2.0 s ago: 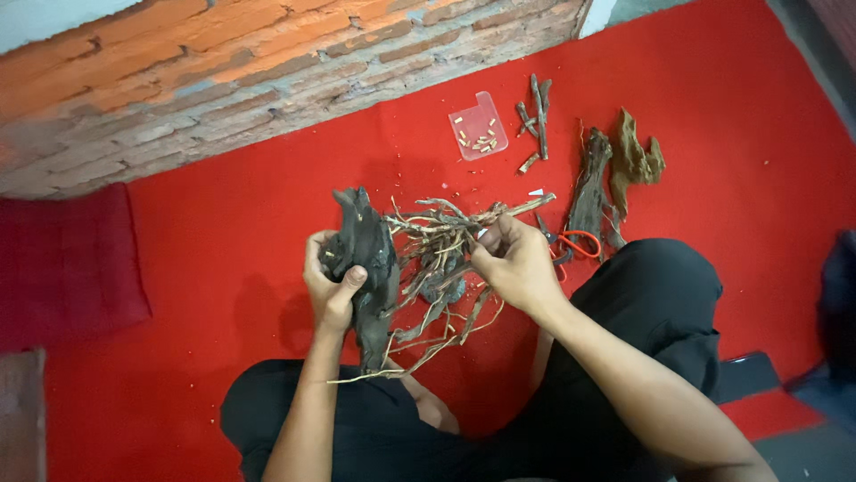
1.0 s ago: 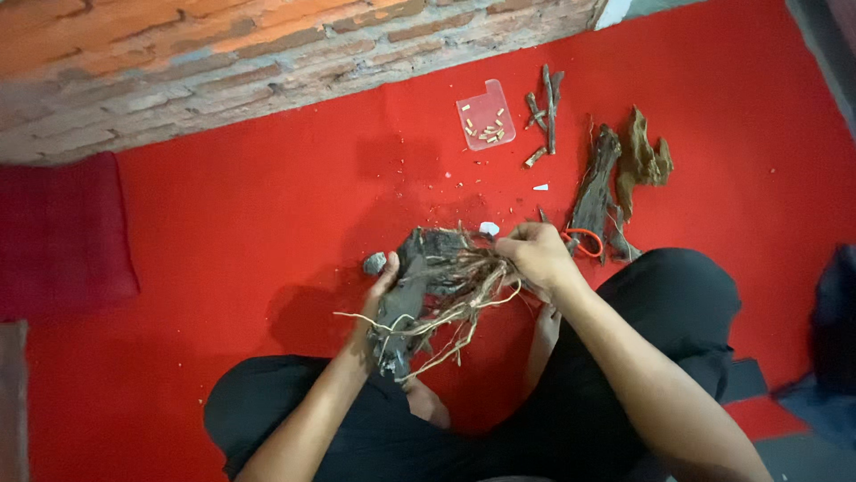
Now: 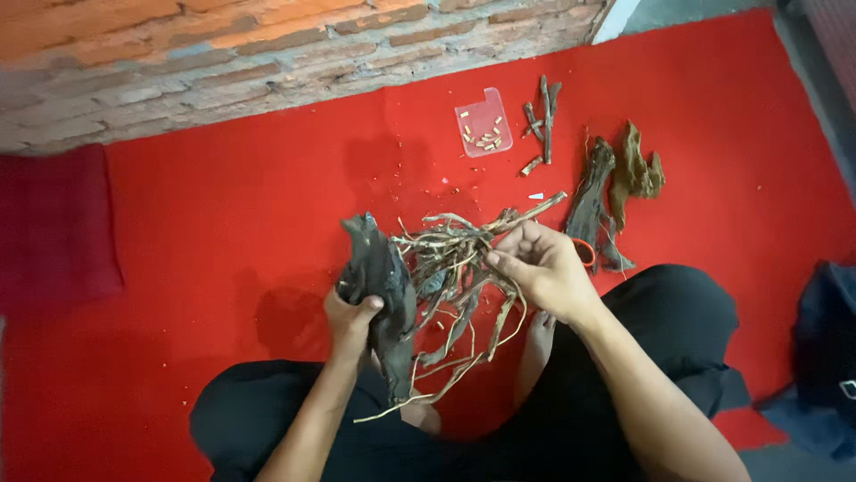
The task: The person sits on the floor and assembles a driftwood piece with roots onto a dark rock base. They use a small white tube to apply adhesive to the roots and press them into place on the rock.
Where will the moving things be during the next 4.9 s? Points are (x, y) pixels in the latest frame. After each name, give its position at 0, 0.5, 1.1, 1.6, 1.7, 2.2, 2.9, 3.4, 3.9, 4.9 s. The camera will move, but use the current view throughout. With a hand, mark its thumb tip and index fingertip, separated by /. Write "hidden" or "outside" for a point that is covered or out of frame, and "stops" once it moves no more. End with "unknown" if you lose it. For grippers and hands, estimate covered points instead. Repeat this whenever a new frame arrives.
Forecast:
left hand: (392, 302)/(360, 267) (396, 315)/(357, 272) (398, 316)/(365, 276) (401, 313)/(370, 277) (398, 310)/(366, 274) (396, 310)/(365, 274) (396, 304)/(366, 272) (394, 305)/(370, 277) (396, 304)/(372, 278) (397, 301)/(377, 280)
right hand: (492, 268)/(494, 262) (493, 275)/(495, 266) (495, 274)/(495, 265) (496, 277)/(494, 269) (495, 274)/(495, 266) (501, 280)/(496, 274) stops

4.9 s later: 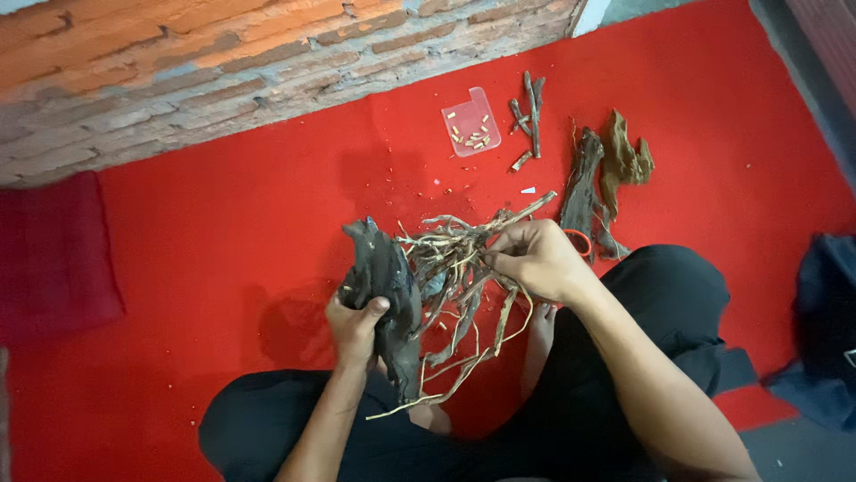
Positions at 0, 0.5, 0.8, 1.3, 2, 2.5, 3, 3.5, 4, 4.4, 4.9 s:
left hand: (395, 301)/(374, 282) (391, 300)/(371, 285) (391, 295)/(371, 281) (389, 301)/(372, 287) (389, 298)/(370, 284) (387, 310)/(370, 293) (379, 312)/(362, 281) (383, 322)/(362, 286) (387, 326)/(331, 276) (383, 325)/(339, 281) (384, 319)/(360, 281)
right hand: (493, 269)/(489, 269) (491, 266)/(489, 264) (491, 267)/(489, 268) (488, 265)/(486, 265) (492, 263)/(488, 262) (492, 261)/(493, 265) (494, 257)/(495, 261) (491, 259)/(494, 264) (490, 262)/(490, 256) (490, 262)/(492, 258) (485, 252)/(491, 256)

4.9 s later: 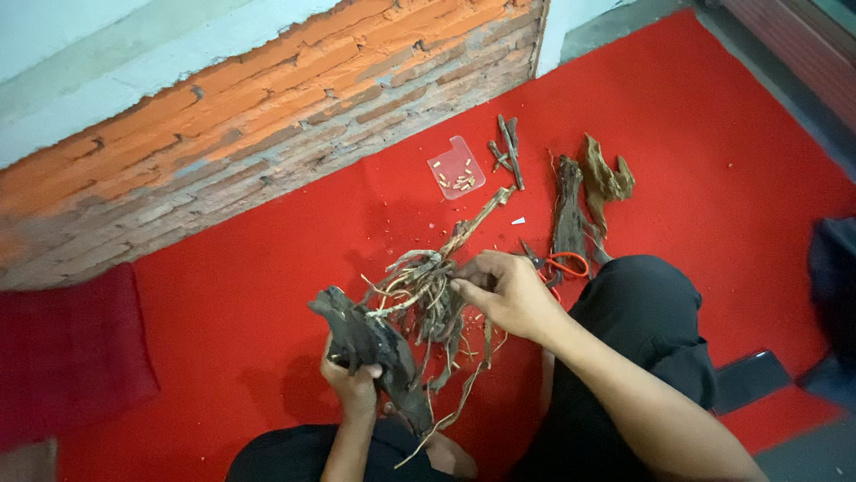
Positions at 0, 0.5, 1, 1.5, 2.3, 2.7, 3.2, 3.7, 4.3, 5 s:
dark driftwood piece with attached roots: (393, 341) (379, 334) (371, 329) (375, 320) (379, 315) (391, 319) (384, 331) (384, 328) (384, 327) (390, 319)
left hand: (380, 367)/(357, 334) (342, 347)/(347, 325) (325, 354)/(346, 332) (336, 342)/(360, 314) (343, 333)/(363, 306) (358, 340)/(360, 302) (367, 353)/(344, 316) (366, 350)/(332, 304) (365, 350)/(343, 301) (343, 366)/(338, 323)
right hand: (456, 292)/(462, 295) (474, 259)/(468, 265) (458, 265)/(456, 269) (460, 260)/(460, 266) (473, 271)/(460, 257) (479, 263)/(469, 260) (490, 266)/(475, 252) (470, 277)/(478, 284) (470, 274)/(472, 282) (502, 266)/(487, 268)

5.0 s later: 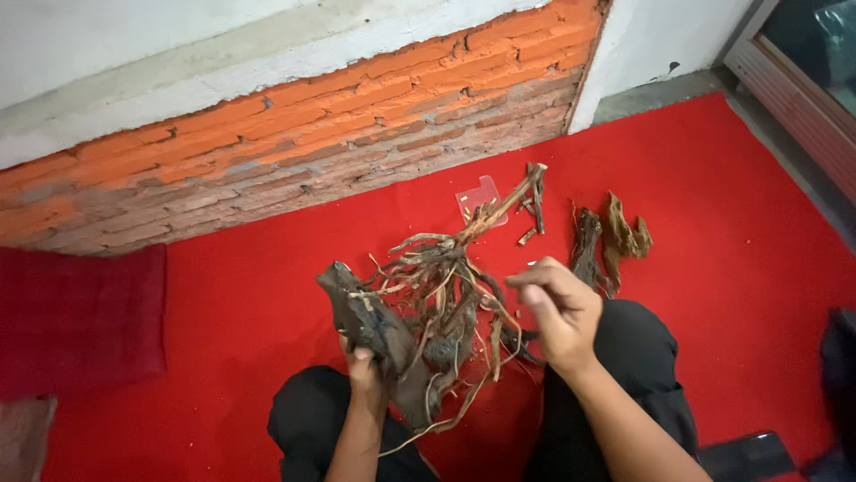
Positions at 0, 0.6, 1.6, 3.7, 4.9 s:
dark driftwood piece with attached roots: (405, 331) (395, 333) (397, 329) (383, 340) (372, 347)
small white glue bottle: (485, 304) (485, 304) (485, 304) (501, 238) (426, 268)
left hand: (356, 365)/(356, 326) (333, 364)/(345, 328) (343, 327)/(372, 297) (332, 353)/(327, 341) (334, 375)/(344, 354)
right hand: (523, 285)/(508, 287) (511, 284)/(500, 279) (498, 284)/(492, 278) (488, 253)/(510, 244) (428, 283)/(426, 262)

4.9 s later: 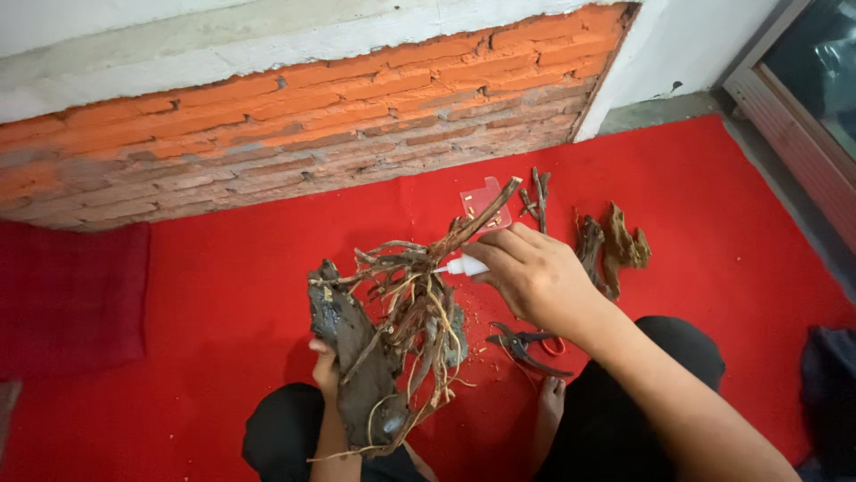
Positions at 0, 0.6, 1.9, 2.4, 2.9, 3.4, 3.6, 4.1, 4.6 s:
dark driftwood piece with attached roots: (374, 343) (376, 339) (386, 339) (390, 354) (392, 357) (389, 353) stops
small white glue bottle: (467, 265) (467, 263) (505, 237) (495, 281) (496, 302) (515, 221) (524, 231) (503, 287) (493, 281)
left hand: (335, 369)/(345, 349) (331, 367)/(347, 345) (348, 354)/(344, 322) (374, 376)/(336, 333) (376, 387)/(331, 338) (370, 390)/(336, 333) (367, 391)/(337, 331) (376, 378)/(338, 327) (372, 380)/(336, 327)
right hand: (471, 282)/(469, 259) (474, 278)/(472, 258) (501, 253)/(507, 242) (487, 287)/(502, 280) (490, 307)/(499, 298) (514, 229)/(520, 211) (518, 251)/(524, 220) (514, 304)/(505, 279) (503, 302)/(495, 275)

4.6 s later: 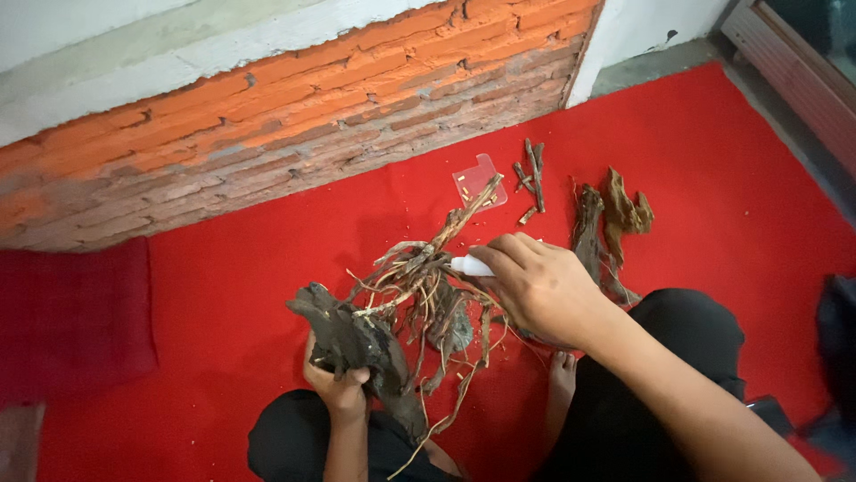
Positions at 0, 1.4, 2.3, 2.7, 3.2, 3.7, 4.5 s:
dark driftwood piece with attached roots: (384, 343) (385, 341) (380, 344) (377, 350) (364, 344) (357, 349) (363, 314)
small white glue bottle: (472, 265) (469, 268) (494, 264) (497, 221) (500, 279) (497, 282) hidden
left hand: (364, 375)/(326, 324) (358, 368)/(317, 333) (352, 368)/(316, 331) (355, 375)/(320, 341) (336, 378)/(306, 350) (304, 378)/(324, 354) (312, 338)/(334, 312)
right hand: (483, 286)/(473, 259) (478, 291)/(471, 262) (495, 286)/(493, 257) (489, 235)/(494, 222) (496, 282)/(507, 275) (495, 280)/(503, 279) (463, 270)/(466, 253)

